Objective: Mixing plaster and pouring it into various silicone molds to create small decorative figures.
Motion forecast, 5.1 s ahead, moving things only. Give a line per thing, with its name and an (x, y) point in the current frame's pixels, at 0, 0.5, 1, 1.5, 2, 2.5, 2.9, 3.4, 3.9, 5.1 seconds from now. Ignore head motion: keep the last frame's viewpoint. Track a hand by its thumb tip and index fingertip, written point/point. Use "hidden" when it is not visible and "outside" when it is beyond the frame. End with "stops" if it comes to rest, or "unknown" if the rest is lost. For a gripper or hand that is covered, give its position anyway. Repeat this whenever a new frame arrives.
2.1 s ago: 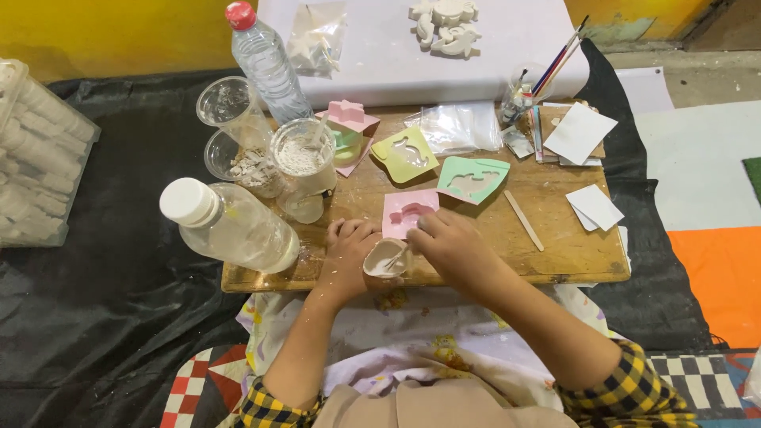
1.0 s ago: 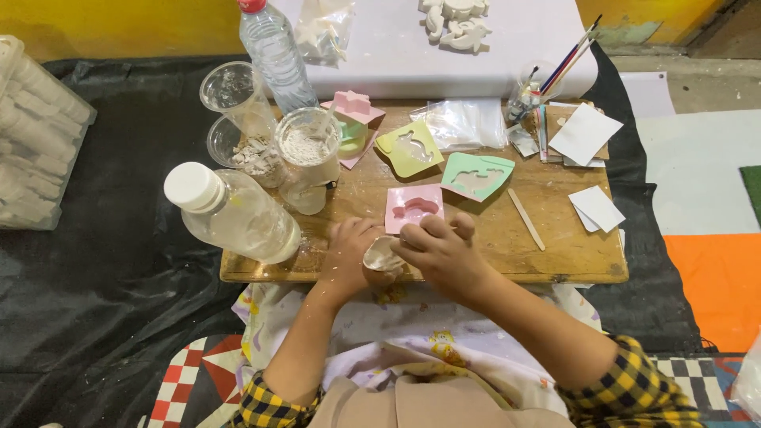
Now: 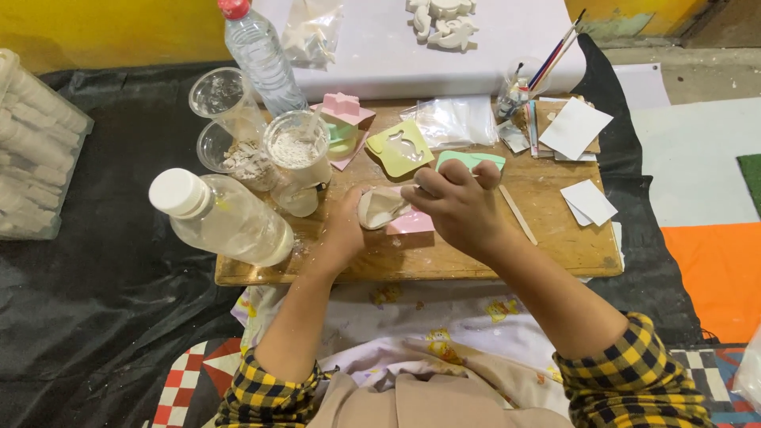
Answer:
small plaster mixing cup: (380, 209) (379, 205) (387, 203) (395, 204) (397, 205) (395, 208) (396, 209) (402, 208) stops
metal spoon: (396, 208) (399, 195) (405, 197) (412, 198) (416, 197) (418, 199) (418, 198) (427, 201) (429, 206) (433, 208)
left hand: (399, 238)/(376, 192) (392, 229)/(372, 195) (393, 233)/(382, 193) (397, 235)/(387, 195) (393, 236)/(384, 194) (390, 239)/(379, 200) (392, 239)/(380, 201) (392, 238)/(386, 199) (393, 241)/(390, 200) (379, 230)/(384, 201)
right hand: (419, 189)/(422, 196) (431, 179)/(416, 186) (433, 182)/(421, 192) (436, 185)/(428, 194) (439, 191)/(431, 197) (443, 194)/(430, 197) (439, 195)/(428, 197) (448, 195)/(434, 200) (452, 209)/(437, 211) (460, 212)/(439, 212)

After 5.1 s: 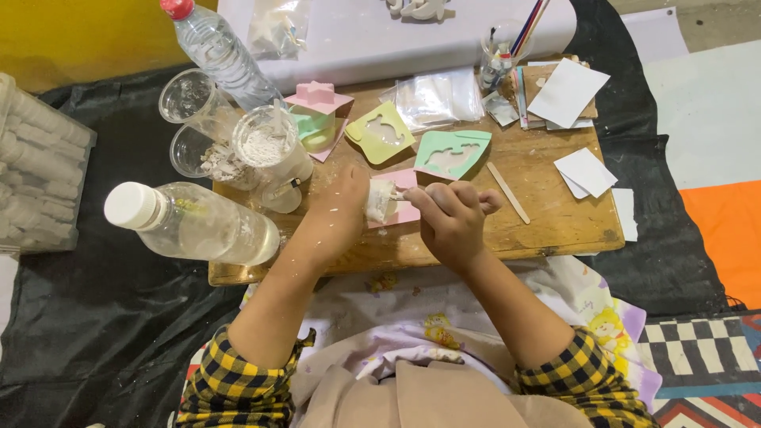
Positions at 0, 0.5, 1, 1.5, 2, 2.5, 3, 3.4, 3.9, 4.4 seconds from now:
small plaster mixing cup: (380, 201) (381, 198) (382, 199) (379, 199) (375, 201) (376, 198) (377, 197) (377, 199) (372, 198) (363, 200)
left hand: (358, 219)/(358, 190) (354, 214)/(357, 186) (351, 212)/(359, 182) (348, 209)/(358, 183) (346, 213)/(357, 188) (346, 211)/(356, 184) (346, 207)/(357, 180) (353, 212)/(359, 182) (356, 217)/(363, 176) (355, 225)/(361, 177)

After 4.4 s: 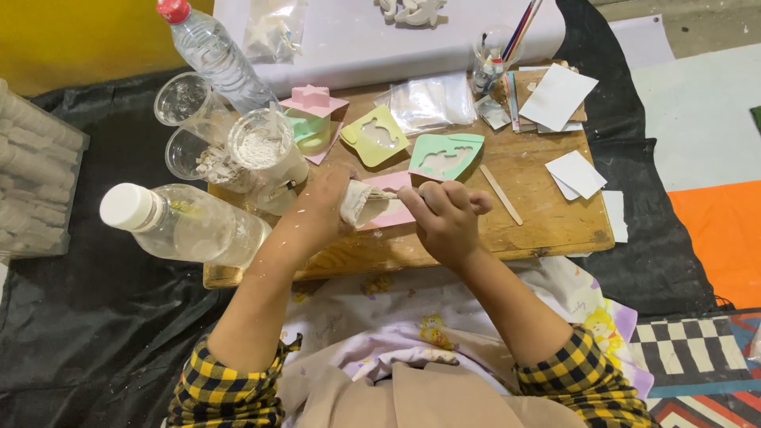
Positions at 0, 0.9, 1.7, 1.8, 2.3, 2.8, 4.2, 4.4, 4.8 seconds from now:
small plaster mixing cup: (360, 203) (372, 201) (371, 203) (372, 204) (369, 199) (362, 202) (374, 202) stops
metal spoon: (384, 194) (400, 199) (404, 196) (400, 193) (383, 218) (380, 198) (402, 220) (394, 225) (394, 221)
left hand: (352, 228)/(358, 181) (353, 224)/(355, 184) (339, 215)/(354, 184) (347, 218)/(359, 181) (355, 218)/(360, 174) (364, 212)/(362, 175) (353, 221)/(358, 183) stops
right hand: (417, 202)/(401, 195) (435, 201)/(415, 197) (439, 201)/(423, 196) (428, 198)/(413, 195) (415, 219)/(405, 215) (416, 203)/(401, 198) (413, 240)/(412, 229) (399, 244)/(399, 233) (401, 237)/(399, 226)

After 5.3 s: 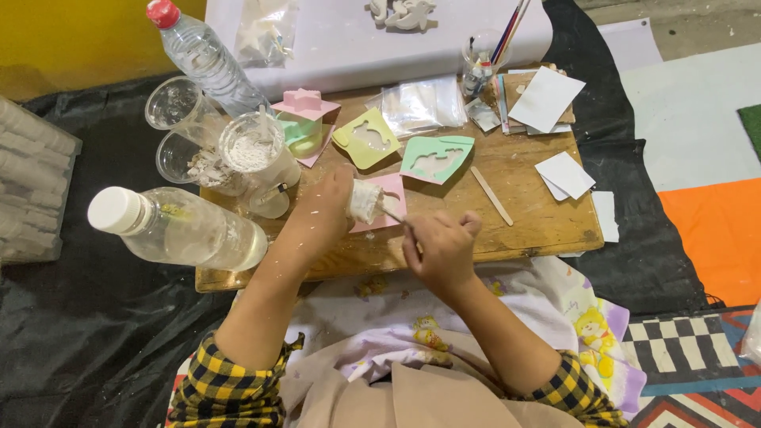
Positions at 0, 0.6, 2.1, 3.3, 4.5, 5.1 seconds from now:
small plaster mixing cup: (365, 202) (359, 208) (307, 224) stops
metal spoon: (392, 215) (398, 218) (325, 222) stops
pink square silicone mold: (382, 202) (382, 202) (373, 205) (389, 222) stops
left hand: (345, 221)/(350, 184) (342, 225)/(344, 190) (334, 247)/(271, 221) (369, 242)/(367, 217) (380, 250)/(368, 221) (335, 269)/(335, 259)
right hand: (409, 232)/(407, 227) (418, 239)/(416, 236) (401, 207)/(406, 191) (423, 224)/(420, 209) (424, 219)/(415, 204) (481, 186)/(472, 173)

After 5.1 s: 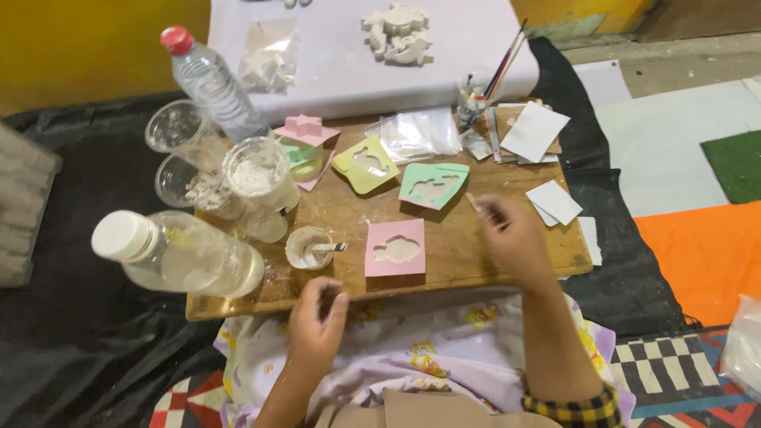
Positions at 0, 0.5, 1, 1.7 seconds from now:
large white card: (534, 132) (539, 131) (444, 196) (432, 193)
left hand: (342, 297)/(340, 287) (308, 287)/(290, 276) stops
right hand: (483, 215)/(474, 203) (544, 156)/(538, 153) (449, 185)/(441, 190) (444, 213)/(437, 195)

